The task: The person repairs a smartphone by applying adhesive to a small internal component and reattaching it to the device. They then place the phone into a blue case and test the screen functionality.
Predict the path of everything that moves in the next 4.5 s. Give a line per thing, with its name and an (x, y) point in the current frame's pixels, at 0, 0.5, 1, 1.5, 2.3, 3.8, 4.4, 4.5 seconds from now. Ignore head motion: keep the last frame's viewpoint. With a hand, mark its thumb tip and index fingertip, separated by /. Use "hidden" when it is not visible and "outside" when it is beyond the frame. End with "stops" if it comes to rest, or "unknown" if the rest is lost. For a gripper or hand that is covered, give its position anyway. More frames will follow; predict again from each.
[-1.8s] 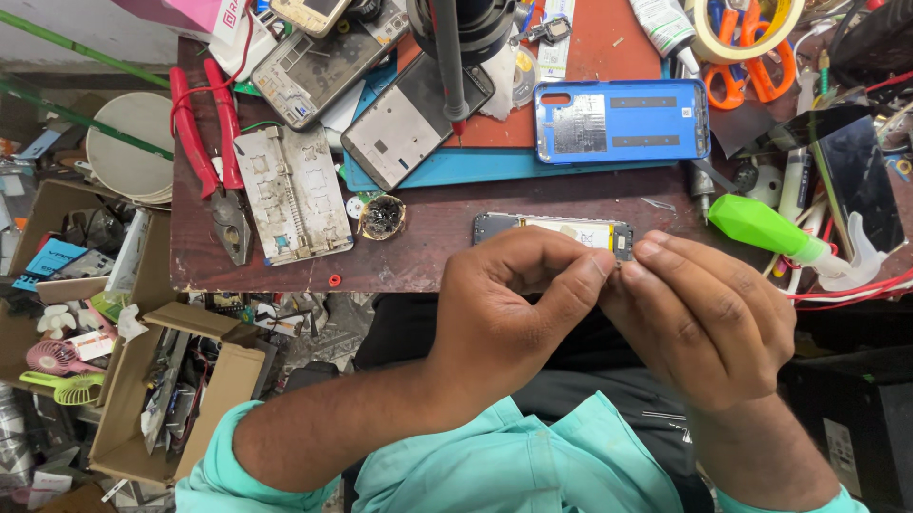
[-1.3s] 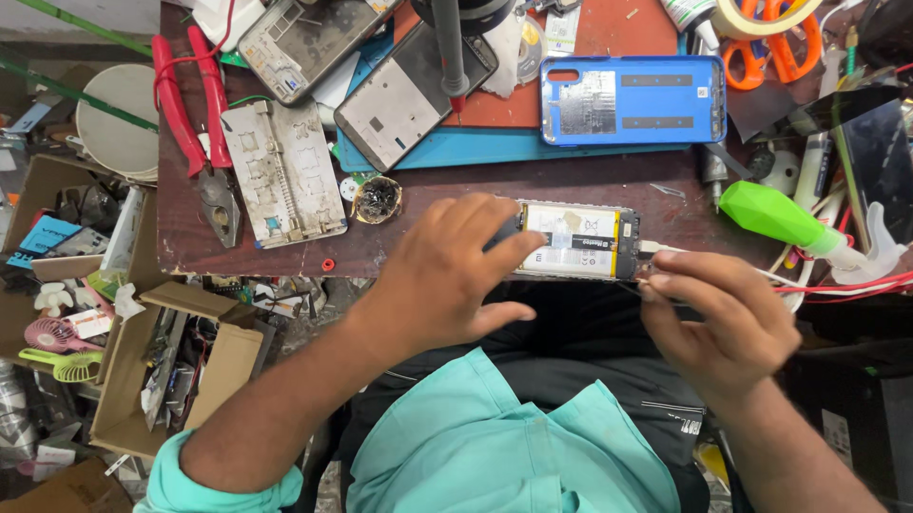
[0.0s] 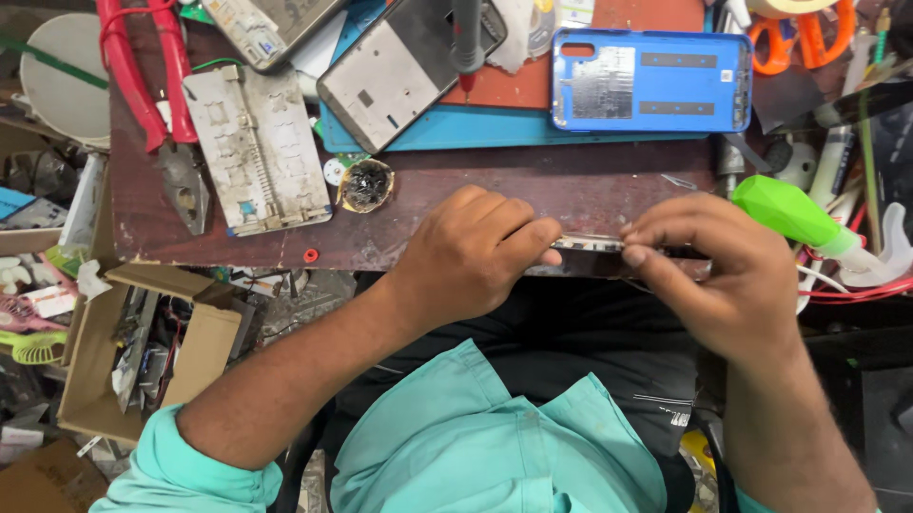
smartphone without back cover: (588, 248) (594, 237) (594, 237) (593, 237) (593, 240) (618, 244) stops
tiny phone component: (623, 242) (614, 231) (611, 231) (609, 232) stops
left hand: (559, 261)/(549, 233) (575, 241)/(567, 218) (577, 243)/(568, 221) (578, 243)/(569, 220) (579, 243)/(570, 223) (585, 245)/(585, 228) (592, 244)/(589, 234) (592, 245)/(588, 235)
right hand: (631, 255)/(637, 244) (624, 240)/(630, 225) (625, 239)/(631, 223) (625, 242)/(629, 223) (626, 247)/(631, 226) (622, 241)/(625, 222) stops

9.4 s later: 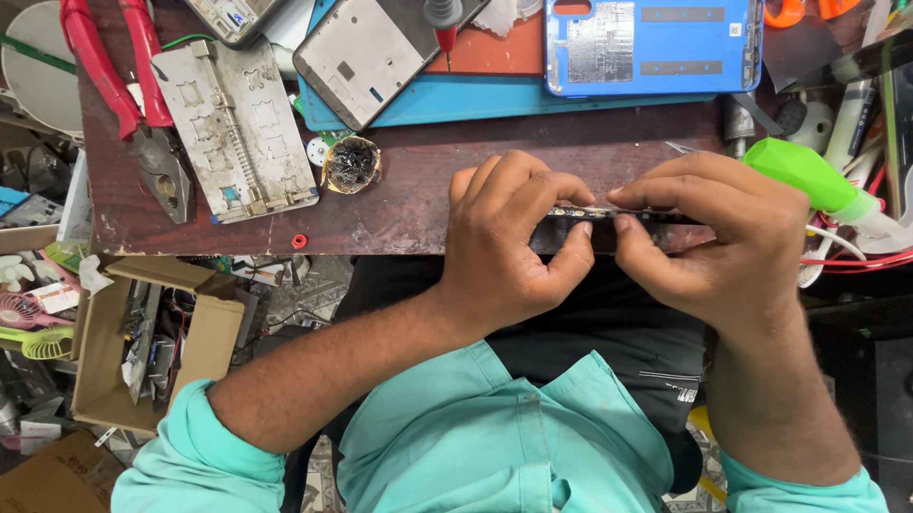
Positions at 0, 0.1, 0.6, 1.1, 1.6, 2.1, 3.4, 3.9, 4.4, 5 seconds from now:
right hand: (627, 215)/(626, 193) (630, 212)/(627, 192) (621, 212)/(624, 200) (616, 214)/(619, 203) (612, 215)/(617, 201) (613, 212)/(618, 199) (606, 215)/(613, 200) (605, 217)/(612, 202) (610, 214)/(615, 204) (631, 202)/(627, 196)

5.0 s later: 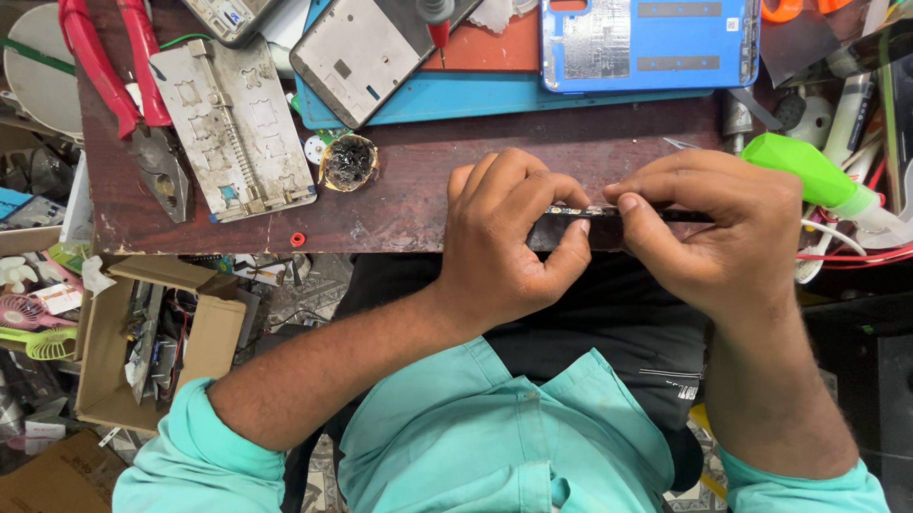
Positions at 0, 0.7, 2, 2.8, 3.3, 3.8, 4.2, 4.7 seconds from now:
left hand: (580, 227)/(576, 209) (579, 228)/(578, 210) (590, 223)/(577, 211) (585, 212)/(576, 209) (587, 216)/(575, 211) (586, 218)/(574, 213) (576, 212)/(573, 208) (563, 239)/(559, 185)
right hand: (628, 197)/(625, 192) (609, 208)/(618, 198) (636, 187)/(628, 187) (616, 219)/(617, 201) (609, 214)/(615, 202) (609, 217)/(614, 203) (629, 203)/(618, 182) (638, 188)/(616, 169)

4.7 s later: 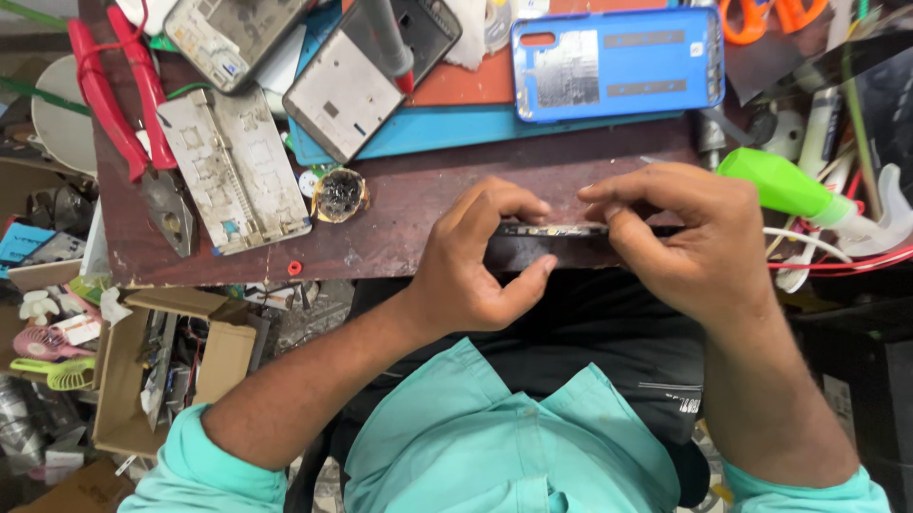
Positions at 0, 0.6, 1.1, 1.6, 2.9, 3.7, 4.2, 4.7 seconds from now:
smartphone without back cover: (581, 244) (579, 239) (568, 221) (548, 226) (616, 222) (660, 229) (574, 246) (557, 238)
blue phone back cover: (618, 64) (613, 65) (606, 66) (606, 66) (606, 66) (578, 107) (561, 208) (547, 219)
white charging cable: (802, 238) (802, 238) (696, 221) (651, 250) hidden hidden hidden hidden
left hand: (547, 260)/(539, 209) (519, 250)/(523, 227) (510, 232)/(515, 204) (495, 213)/(493, 194) (576, 218)/(571, 193) (498, 147)/(514, 153) (469, 233)/(493, 231) (457, 224)/(491, 239)
right hand: (617, 208)/(595, 191) (651, 127)/(659, 82) (697, 237)/(696, 193) (646, 242)/(655, 232) (645, 244)/(707, 186) (680, 261)/(765, 192) (619, 286)/(642, 203) (594, 285)/(608, 198)

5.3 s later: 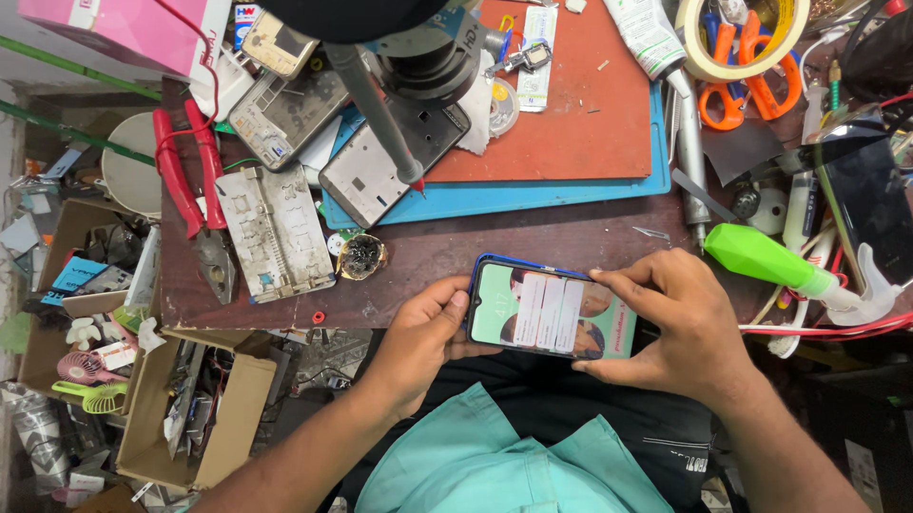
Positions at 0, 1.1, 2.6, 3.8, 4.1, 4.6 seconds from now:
smartphone without back cover: (553, 312) (551, 310) (552, 311) (565, 398) (565, 395) (554, 438)
blue phone back cover: (553, 296) (549, 292) (548, 295) (560, 369) (559, 364) (548, 404)
left hand: (460, 291)/(491, 289) (461, 297)/(488, 293) (478, 307)/(492, 296) (476, 336)/(541, 355) (473, 332)/(534, 352) (472, 376)/(525, 395)
right hand: (588, 363)/(599, 277) (591, 356)/(600, 276) (588, 358)/(590, 274) (600, 420)/(643, 376) (588, 429)/(633, 371) (580, 479)/(609, 403)

